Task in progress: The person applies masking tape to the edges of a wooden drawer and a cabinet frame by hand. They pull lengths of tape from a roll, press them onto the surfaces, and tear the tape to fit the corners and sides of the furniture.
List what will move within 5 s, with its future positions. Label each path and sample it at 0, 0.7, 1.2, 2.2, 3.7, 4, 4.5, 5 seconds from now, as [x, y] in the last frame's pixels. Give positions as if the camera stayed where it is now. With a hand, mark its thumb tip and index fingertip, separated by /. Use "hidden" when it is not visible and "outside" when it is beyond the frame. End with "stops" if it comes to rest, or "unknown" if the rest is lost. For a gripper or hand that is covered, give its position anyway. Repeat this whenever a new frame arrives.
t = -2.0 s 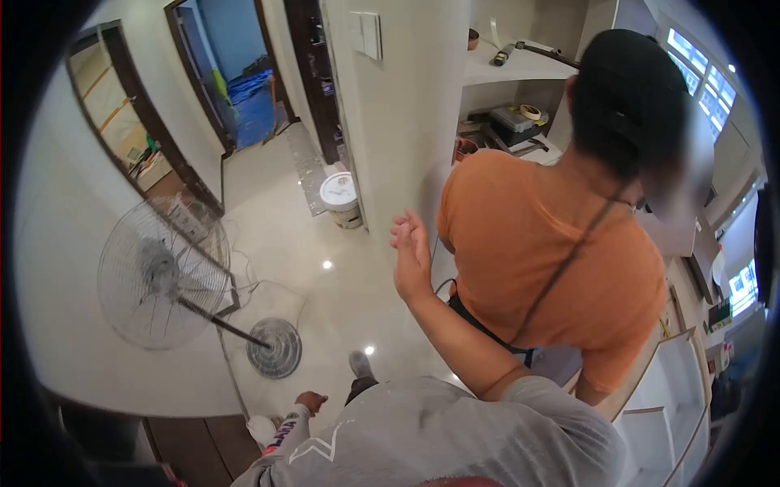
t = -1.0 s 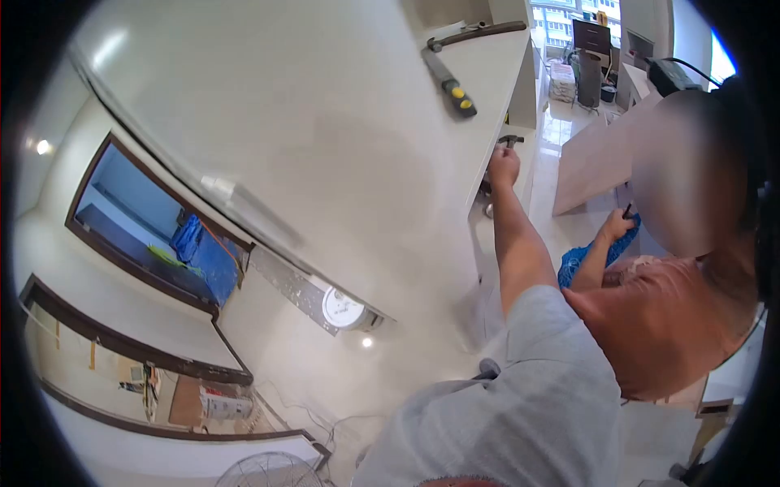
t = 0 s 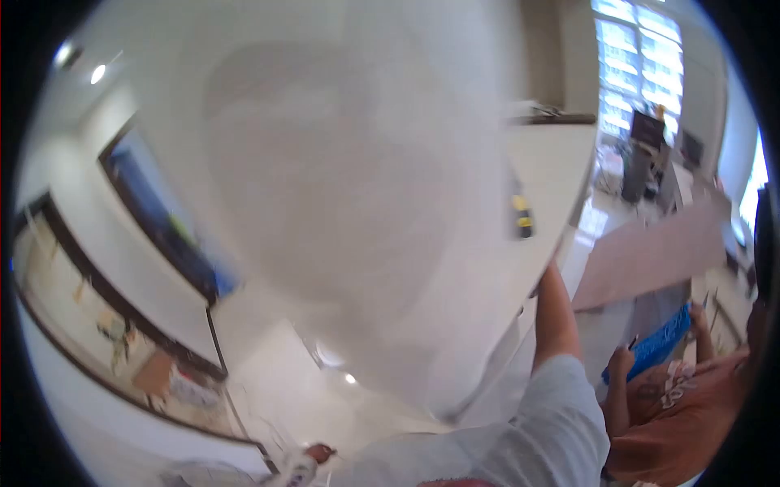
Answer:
roll of masking tape: hidden hidden [338, 367] [316, 192] [375, 124] [372, 117] [377, 109] [393, 97]
left hand: [338, 449]/[332, 451] [297, 399]/[294, 402] [268, 383]/[273, 393] [307, 196]/[309, 195] [374, 121]/[374, 123] [372, 116]/[371, 117] [379, 106]/[379, 107] [393, 93]/[393, 95]
right hand: [540, 217]/[544, 215] [439, 442]/[446, 444] [330, 359]/[338, 359] [309, 190]/[313, 184] [377, 119]/[377, 119] [372, 112]/[372, 111] [379, 102]/[379, 101] [412, 81]/[413, 81]

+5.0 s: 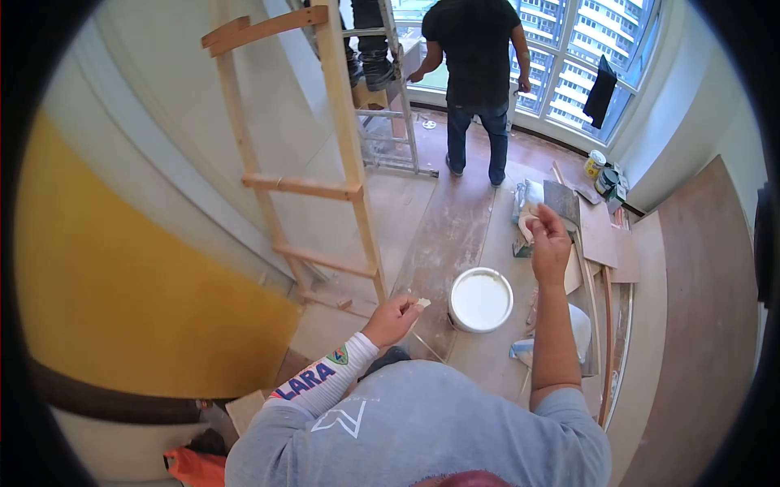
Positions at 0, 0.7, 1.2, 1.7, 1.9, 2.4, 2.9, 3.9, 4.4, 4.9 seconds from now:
roll of masking tape: [412, 309] [402, 158] [438, 102] [424, 95] [416, 88] [410, 86] [427, 93] [441, 83] [408, 80] [394, 86]
left hand: [420, 307]/[416, 308] [404, 157]/[402, 157] [442, 102]/[438, 103] [427, 94]/[424, 97] [420, 86]/[416, 90] [411, 83]/[408, 87] [428, 88]/[426, 92] [445, 82]/[434, 83] [413, 79]/[404, 80] [398, 85]/[393, 84]
right hand: [537, 220]/[537, 211] [483, 186]/[484, 191] [487, 130]/[486, 131] [467, 95]/[465, 96] [441, 73]/[438, 74] [408, 81]/[405, 84] [426, 92]/[424, 94] [440, 78]/[439, 78] [400, 75]/[398, 74] [388, 80]/[388, 78]

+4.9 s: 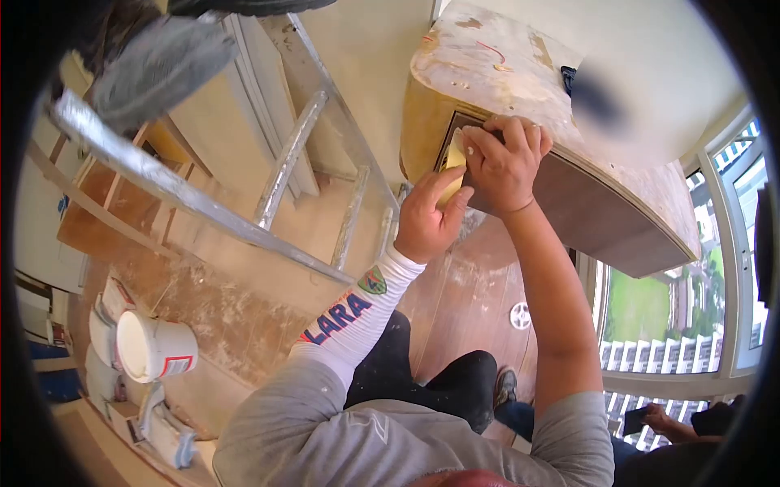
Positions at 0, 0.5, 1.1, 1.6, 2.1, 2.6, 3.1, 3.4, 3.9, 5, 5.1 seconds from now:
roll of masking tape: [451, 178] [445, 179] [447, 177] [447, 175] [438, 201] [425, 211] [424, 198] stops
left hand: [468, 193]/[458, 168] [463, 195]/[444, 158] [466, 190]/[445, 153] [465, 190]/[444, 151] [446, 210]/[431, 178] [433, 206]/[422, 201] [434, 194]/[423, 195] [434, 192]/[425, 194] [433, 191]/[426, 192] [435, 194]/[431, 193] [435, 193]/[432, 195]
right hand: [469, 140]/[469, 133] [465, 130]/[470, 126] [463, 129]/[469, 124] [465, 120]/[480, 99] [462, 124]/[478, 103] [459, 120]/[481, 99] [460, 121]/[479, 98] [459, 122]/[478, 99] [460, 120]/[480, 97] [453, 123]/[480, 98] [453, 118]/[480, 98]

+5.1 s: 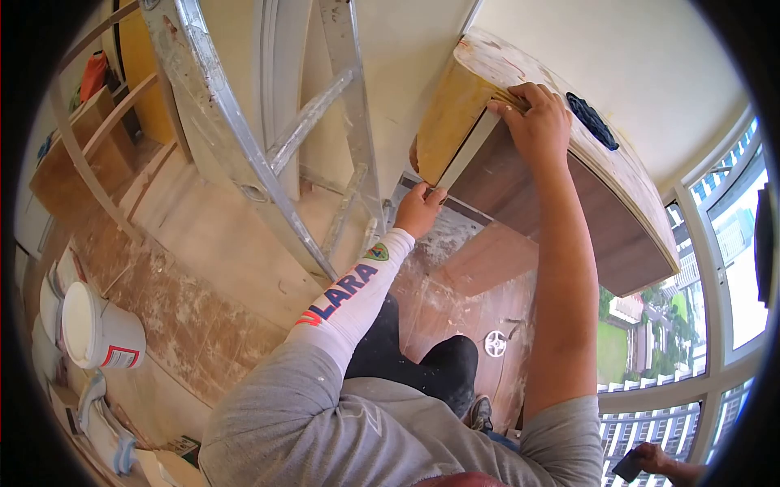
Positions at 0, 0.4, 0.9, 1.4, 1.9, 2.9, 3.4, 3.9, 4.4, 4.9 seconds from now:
roll of masking tape: [431, 194] [430, 192] [432, 191] [432, 194] [430, 201] [404, 266] [426, 243] [438, 238] [458, 203] [470, 191]
left hand: [444, 190]/[438, 194] [442, 190]/[435, 192] [443, 191]/[436, 192] [440, 191]/[435, 192] [438, 196]/[436, 194] [408, 271]/[404, 268] [429, 246]/[431, 236] [445, 244]/[441, 212] [465, 220]/[457, 187] [480, 201]/[474, 173]
right hand: [491, 104]/[515, 93] [498, 102]/[513, 91] [499, 110]/[503, 99] [447, 177]/[460, 178] [438, 189]/[457, 175] [454, 159]/[481, 114] [436, 235]/[443, 215] [455, 221]/[456, 216] [502, 137]/[505, 133] [512, 118]/[518, 118]

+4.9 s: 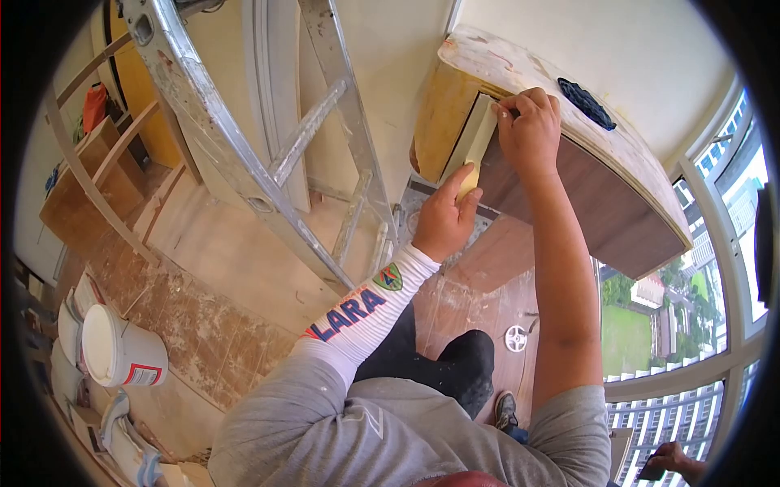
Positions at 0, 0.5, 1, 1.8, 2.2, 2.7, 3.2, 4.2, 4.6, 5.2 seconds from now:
roll of masking tape: [467, 184] [468, 182] [453, 198] [439, 206] [441, 202] [441, 200] [441, 198] [436, 204] [436, 228] [434, 265]
left hand: [478, 192]/[469, 166] [478, 194]/[469, 167] [454, 207]/[445, 192] [442, 200]/[433, 215] [444, 196]/[435, 211] [444, 195]/[437, 210] [446, 193]/[436, 208] [443, 200]/[439, 200] [459, 219]/[453, 222] [441, 269]/[431, 263]
right hand: [500, 107]/[506, 107] [498, 104]/[511, 95] [500, 106]/[519, 92] [499, 105]/[518, 92] [495, 110]/[518, 92] [492, 109]/[514, 90] [499, 106]/[506, 96] [440, 190]/[466, 141] [439, 190]/[464, 143] [456, 168]/[476, 116]

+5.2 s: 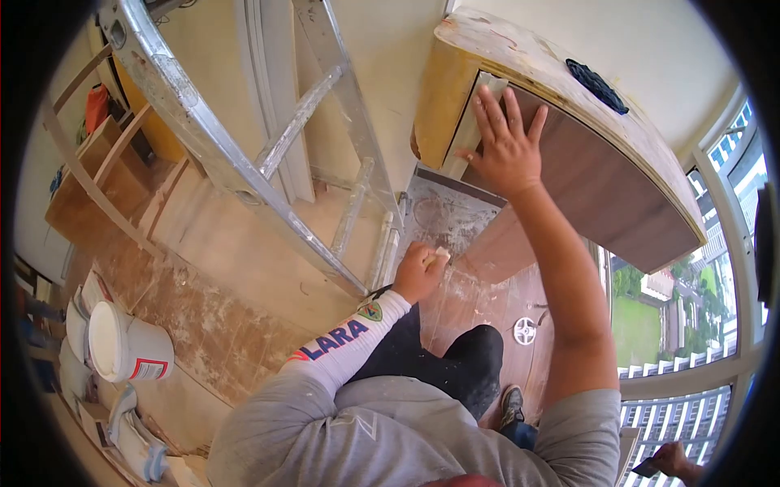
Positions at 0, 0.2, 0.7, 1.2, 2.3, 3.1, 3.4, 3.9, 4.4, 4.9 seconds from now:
roll of masking tape: [438, 257] [434, 252] [428, 299] [428, 307] [473, 123] hidden hidden [486, 111] [474, 131] [461, 150]
left hand: [445, 260]/[434, 254] [443, 253]/[432, 245] [435, 292]/[424, 284] [432, 294]/[427, 292] [472, 140]/[475, 113] [469, 122]/[477, 106] [461, 120]/[467, 106] [482, 137]/[488, 112] [454, 201]/[457, 177] [454, 184]/[459, 124]
right hand: [458, 153]/[477, 97] [464, 160]/[489, 112] [456, 143]/[487, 88] [476, 101]/[496, 73] [568, 225]/[549, 226] [504, 106]/[508, 84] [503, 108]/[509, 83] [508, 104]/[497, 114] [476, 164]/[481, 170] [513, 144]/[509, 143]

